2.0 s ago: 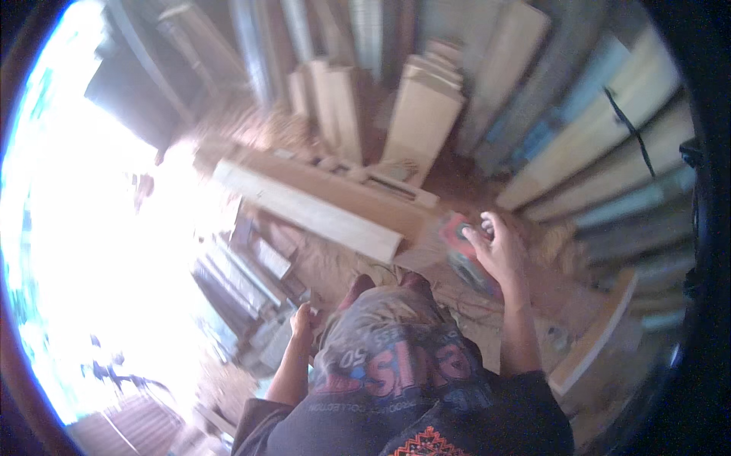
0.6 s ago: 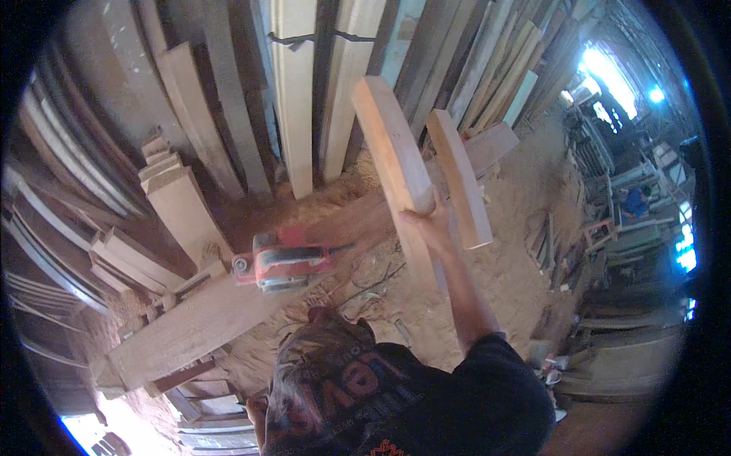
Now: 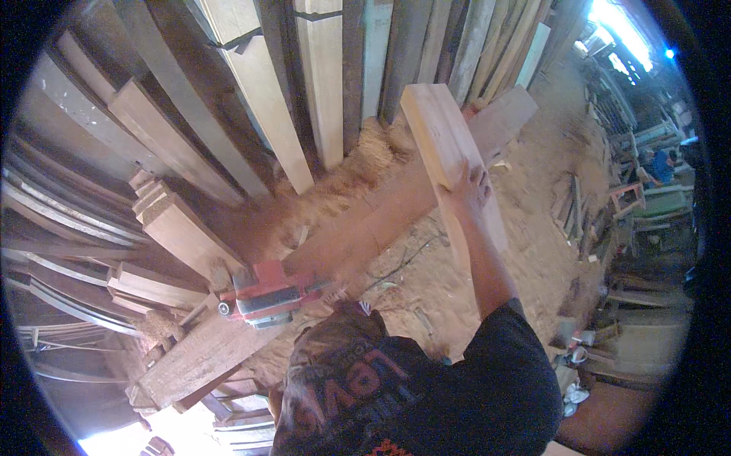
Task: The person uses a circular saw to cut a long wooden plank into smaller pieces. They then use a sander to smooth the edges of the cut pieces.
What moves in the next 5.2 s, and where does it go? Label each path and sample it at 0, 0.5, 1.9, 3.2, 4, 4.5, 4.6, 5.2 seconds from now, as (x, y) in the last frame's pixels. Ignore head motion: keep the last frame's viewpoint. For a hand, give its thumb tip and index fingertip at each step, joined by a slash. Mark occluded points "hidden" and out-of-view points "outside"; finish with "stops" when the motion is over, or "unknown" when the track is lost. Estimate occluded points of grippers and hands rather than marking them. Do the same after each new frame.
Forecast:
pale planed wooden block: (451, 171) (462, 150) (460, 210) stops
notched pale blue painted plank: hidden hidden hidden (397, 398) (397, 398) (398, 398) (398, 405) (381, 403)
right hand: (442, 187)/(469, 159) (455, 168)/(476, 141) (362, 228)/(355, 207) (334, 357)/(325, 361) (364, 309)/(344, 307) (363, 306)/(344, 304) (364, 304)/(346, 303) (369, 389)/(384, 375)

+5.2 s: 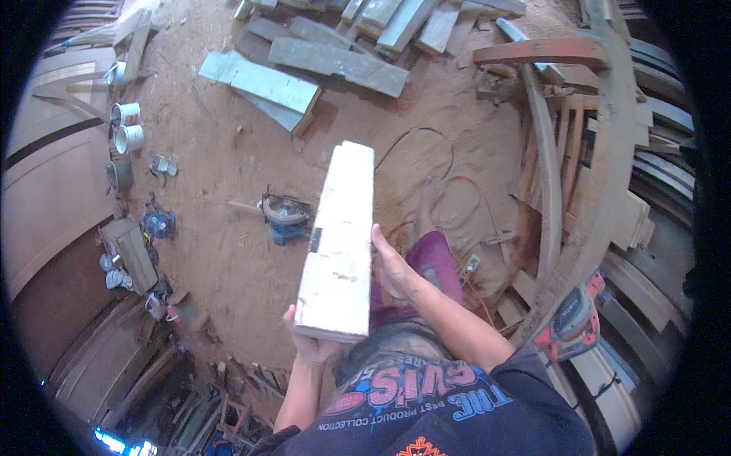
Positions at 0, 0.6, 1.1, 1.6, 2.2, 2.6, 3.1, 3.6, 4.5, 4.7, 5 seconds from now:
notched pale blue painted plank: (340, 237) (581, 116) (620, 190) (649, 132) (633, 89) outside outside outside (679, 131) (664, 154) (632, 151)
left hand: (285, 304)/(323, 280) (407, 256)/(428, 220) (532, 301)/(505, 233) (566, 274)/(537, 146) (541, 163)/(522, 192) (481, 56)/(531, 132) (475, 42)/(517, 113) (498, 46)/(521, 119) (626, 131)/(587, 128) (603, 199)/(571, 164) (567, 222)/(541, 175)
right hand: (370, 236)/(358, 243) (571, 206)/(580, 147) (610, 224)/(580, 190) (636, 181)/(590, 148) (626, 166)/(613, 164) outside (372, 18)/outside (586, 50)/(620, 80) (670, 227)/(641, 180) (637, 238)/(621, 198) (607, 223)/(591, 207)

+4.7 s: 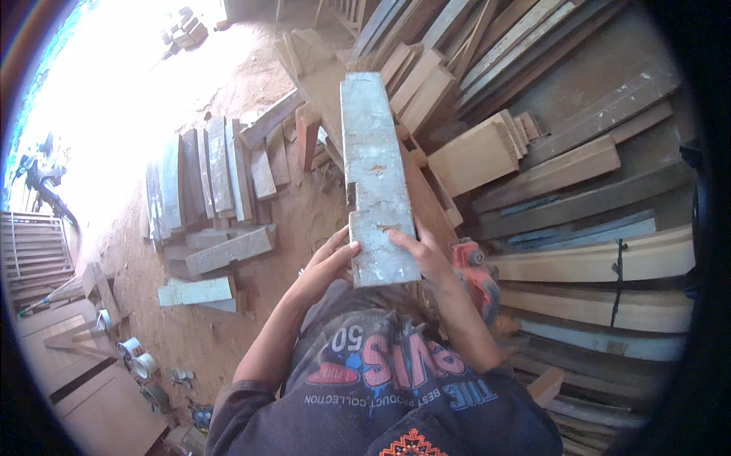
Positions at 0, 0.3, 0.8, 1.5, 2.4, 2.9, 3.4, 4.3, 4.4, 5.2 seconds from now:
notched pale blue painted plank: (377, 179) (379, 182) (377, 180) (400, 170) (410, 185) (366, 172) (362, 170) (360, 161) (360, 161) (350, 176)
left hand: (355, 244)/(356, 228) (372, 253)/(361, 236) (361, 250)/(350, 232) (364, 269)/(373, 242) (375, 231)/(370, 236) (340, 230)/(335, 231) (335, 225)/(328, 227) (318, 206)/(314, 208) (321, 208)/(318, 210) (349, 233)/(349, 236)
right hand: (394, 230)/(391, 212) (397, 228)/(399, 220) (401, 215)/(387, 219) (389, 225)/(411, 216) (389, 239)/(396, 225) (359, 232)/(359, 215) (362, 240)/(361, 238) (372, 257)/(371, 257) (371, 257)/(371, 258) (375, 261)/(384, 246)

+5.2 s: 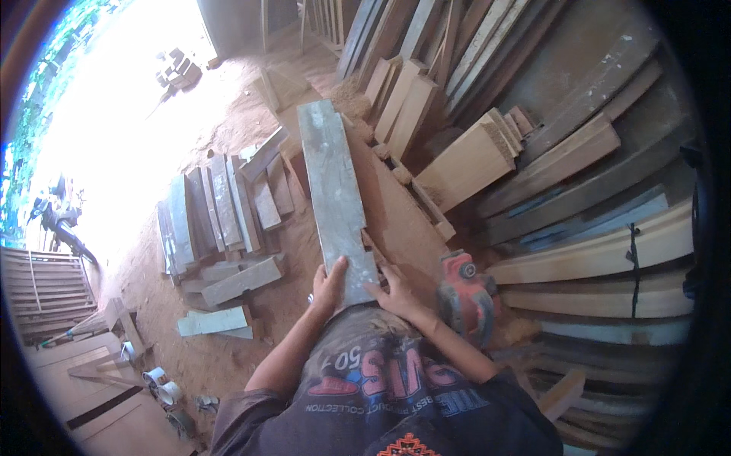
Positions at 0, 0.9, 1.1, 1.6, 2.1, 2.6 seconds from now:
notched pale blue painted plank: (336, 201) (338, 174) (332, 148) (333, 150) (350, 187) (367, 194)
left hand: (341, 257)/(344, 259) (320, 260)/(305, 190) (330, 226)/(295, 157) (321, 231)/(293, 165) (375, 289)/(343, 233) (362, 247)/(371, 252)
right hand: (366, 282)/(376, 266) (386, 239)/(389, 189) (378, 199)/(383, 152) (378, 204)/(382, 157) (383, 266)/(387, 230) (392, 265)/(392, 236)

